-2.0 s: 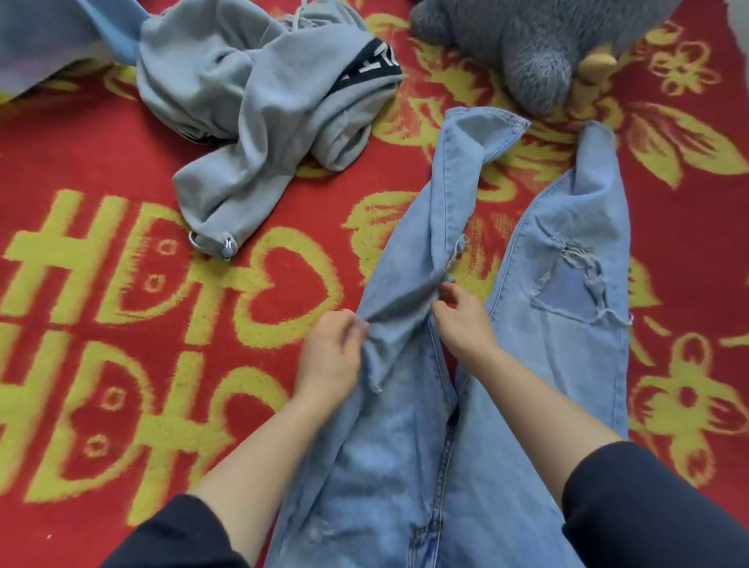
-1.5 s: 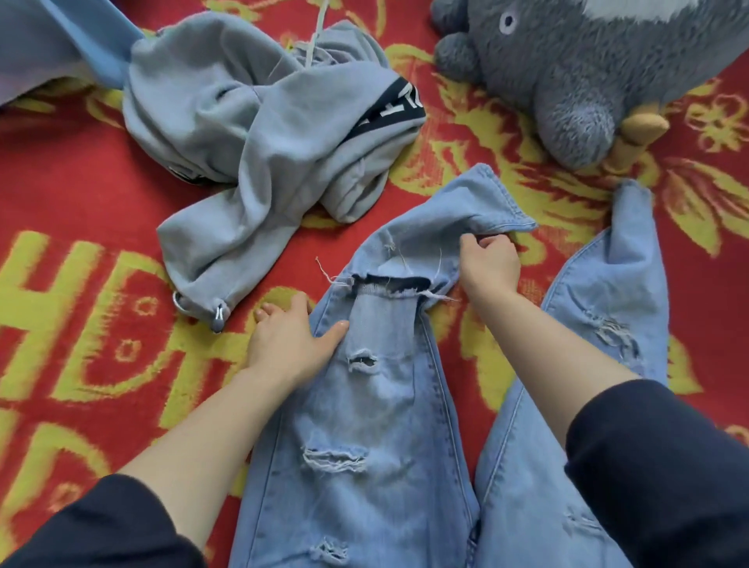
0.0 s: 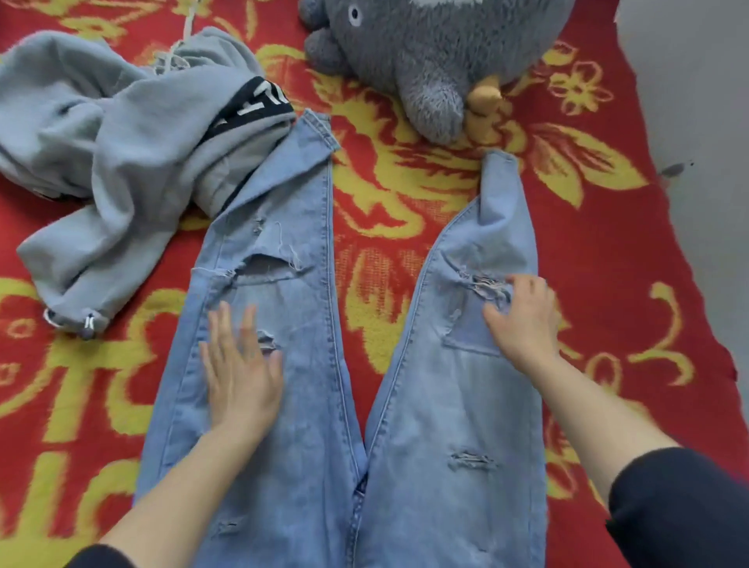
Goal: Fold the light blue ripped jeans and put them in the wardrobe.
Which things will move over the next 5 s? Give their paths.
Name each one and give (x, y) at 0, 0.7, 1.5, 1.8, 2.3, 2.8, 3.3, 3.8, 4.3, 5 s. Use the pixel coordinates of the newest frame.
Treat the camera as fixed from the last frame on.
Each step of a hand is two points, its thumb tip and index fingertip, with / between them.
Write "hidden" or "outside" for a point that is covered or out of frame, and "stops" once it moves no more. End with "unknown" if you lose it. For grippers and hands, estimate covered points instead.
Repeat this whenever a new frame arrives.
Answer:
light blue ripped jeans: (345, 439) (444, 395) (429, 393) (431, 433) (373, 480) (366, 508) outside outside outside outside
left hand: (278, 350)/(245, 304) (460, 330)/(410, 271) (460, 328)/(407, 270) (461, 340)/(415, 289) outside outside outside outside outside outside
right hand: (491, 305)/(508, 283) (524, 231)/(537, 229) (522, 213)/(521, 211) (537, 315)/(536, 313) (519, 541)/(516, 527) outside outside outside (520, 551)/(529, 546) (194, 558)/(226, 467)

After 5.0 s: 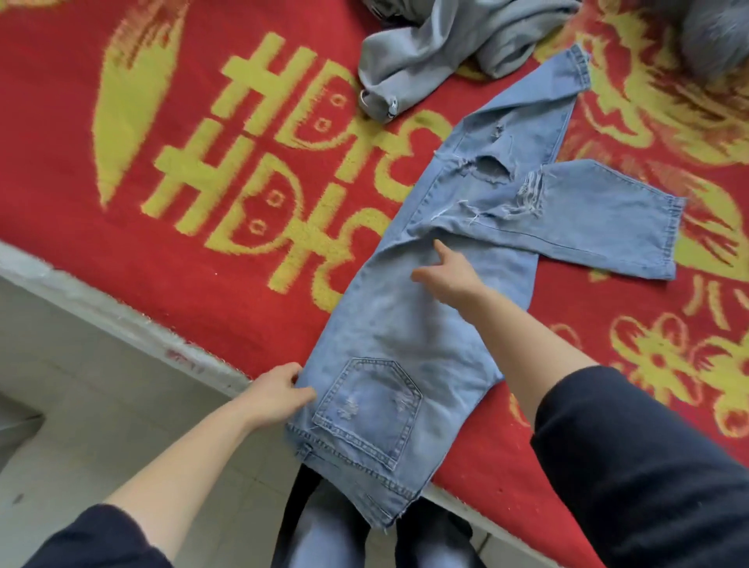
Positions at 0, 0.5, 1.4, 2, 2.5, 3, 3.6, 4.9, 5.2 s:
light blue ripped jeans: (427, 310) (458, 275) (485, 230) (473, 225) (480, 192) (462, 231) (451, 269) (474, 375) (486, 307)
left hand: (313, 391)/(305, 392) (398, 266)/(383, 228) (529, 116)/(532, 106) (457, 126)/(456, 97) (458, 114)/(457, 97) (465, 155)/(447, 115) (344, 359)/(331, 321) (386, 315)/(424, 318) (457, 223)/(454, 228)
right hand: (415, 271)/(437, 239) (543, 257)/(542, 268) (563, 152)/(568, 158) (581, 133)/(570, 156) (508, 52)/(505, 55) (489, 202)/(511, 173) (436, 411)/(492, 409) (596, 417)/(555, 387) (563, 277)/(555, 283)

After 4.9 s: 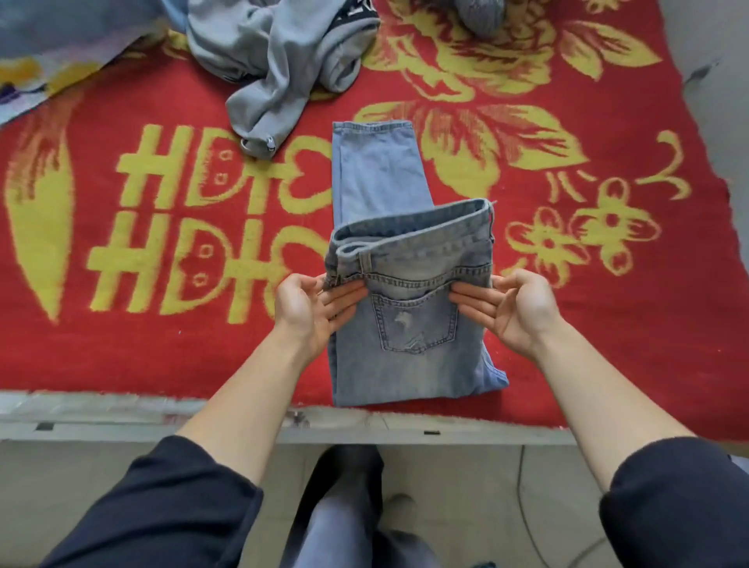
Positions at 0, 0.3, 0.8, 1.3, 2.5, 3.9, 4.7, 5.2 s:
light blue ripped jeans: (404, 299) (395, 234) (390, 196) (391, 212) (409, 239) (392, 354) hidden hidden
left hand: (321, 284)/(350, 275) (350, 202)/(349, 207) (356, 152)/(331, 131) (377, 333)/(377, 282) (375, 230)/(373, 240) (369, 377)/(360, 346) outside unknown
right hand: (494, 286)/(464, 282) (442, 208)/(441, 216) (415, 164)/(426, 153) (430, 333)/(426, 289) (429, 228)/(453, 233) (428, 333)/(412, 314) outside outside

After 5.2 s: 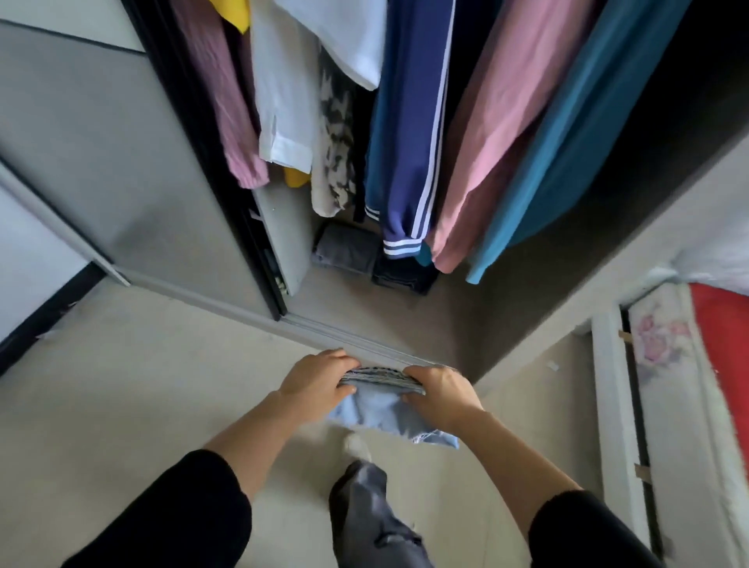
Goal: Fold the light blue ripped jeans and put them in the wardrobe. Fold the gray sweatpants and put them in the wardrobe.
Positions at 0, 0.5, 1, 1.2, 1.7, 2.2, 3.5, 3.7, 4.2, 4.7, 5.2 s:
light blue ripped jeans: (384, 404) (318, 297) (316, 285) (320, 294) (317, 282) (317, 282) hidden hidden hidden hidden hidden
left hand: (355, 380)/(361, 361) (302, 291)/(310, 284) (300, 311)/(308, 304) (301, 329)/(307, 320) (304, 313)/(309, 297) (311, 278)/(319, 271) outside outside outside outside outside
right hand: (404, 394)/(406, 385) (341, 299)/(338, 293) (336, 309)/(333, 302) (336, 320)/(330, 313) (328, 316)/(333, 301) (332, 294)/(348, 286) outside outside outside outside outside

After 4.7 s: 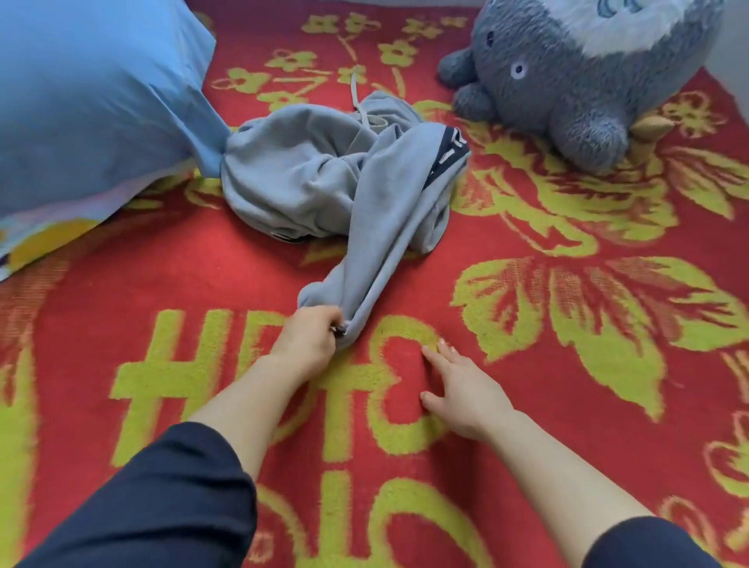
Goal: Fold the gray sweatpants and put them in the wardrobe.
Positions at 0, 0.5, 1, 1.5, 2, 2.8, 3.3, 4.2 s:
gray sweatpants: (357, 193) (381, 253) (402, 309) (454, 342) (484, 385) outside outside outside
left hand: (324, 328)/(339, 325) (239, 541)/(271, 547) (299, 394)/(281, 321) (342, 345)/(293, 293) outside outside/(416, 528) outside unknown
right hand: (419, 390)/(421, 339) (358, 329)/(423, 285) (519, 472)/(515, 457) (631, 471)/(630, 450) (419, 444)/(467, 397) outside unknown

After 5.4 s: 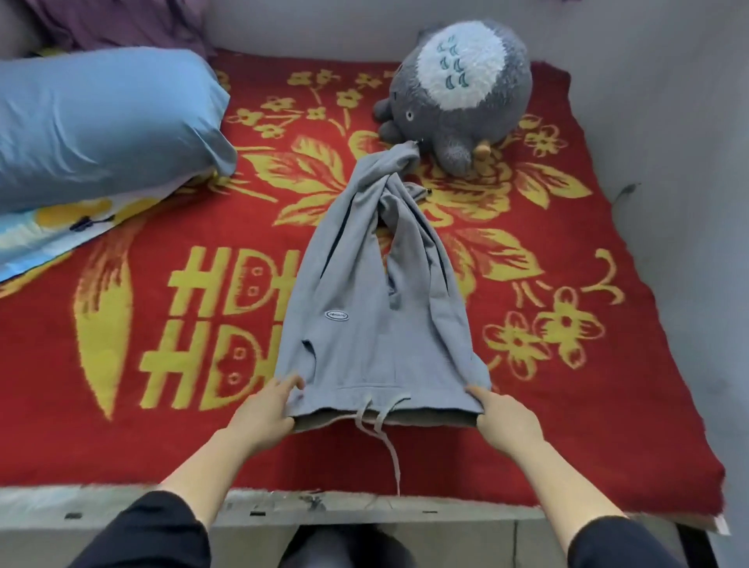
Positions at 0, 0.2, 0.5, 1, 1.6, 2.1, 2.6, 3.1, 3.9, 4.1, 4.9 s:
gray sweatpants: (380, 310) (374, 332) (373, 337) (369, 354) (369, 347) (363, 307) (348, 291) (341, 274) (347, 270) (358, 278) (371, 310)
left hand: (286, 417)/(299, 395) (290, 459)/(297, 443) (277, 495)/(283, 474) (314, 538)/(314, 498) (318, 355)/(317, 339) (320, 279)/(317, 286) (294, 257)/(280, 261) (278, 239)/(278, 250) (294, 251)/(277, 236) (296, 251)/(279, 236) (378, 324)/(371, 310)
right hand: (489, 410)/(465, 375) (473, 449)/(462, 419) (469, 471)/(457, 443) (443, 518)/(442, 492) (387, 352)/(387, 344) (350, 256)/(351, 246) (355, 208)/(375, 217) (322, 198)/(325, 193) (388, 146)/(392, 144) (388, 195)/(397, 186) (442, 302)/(452, 310)

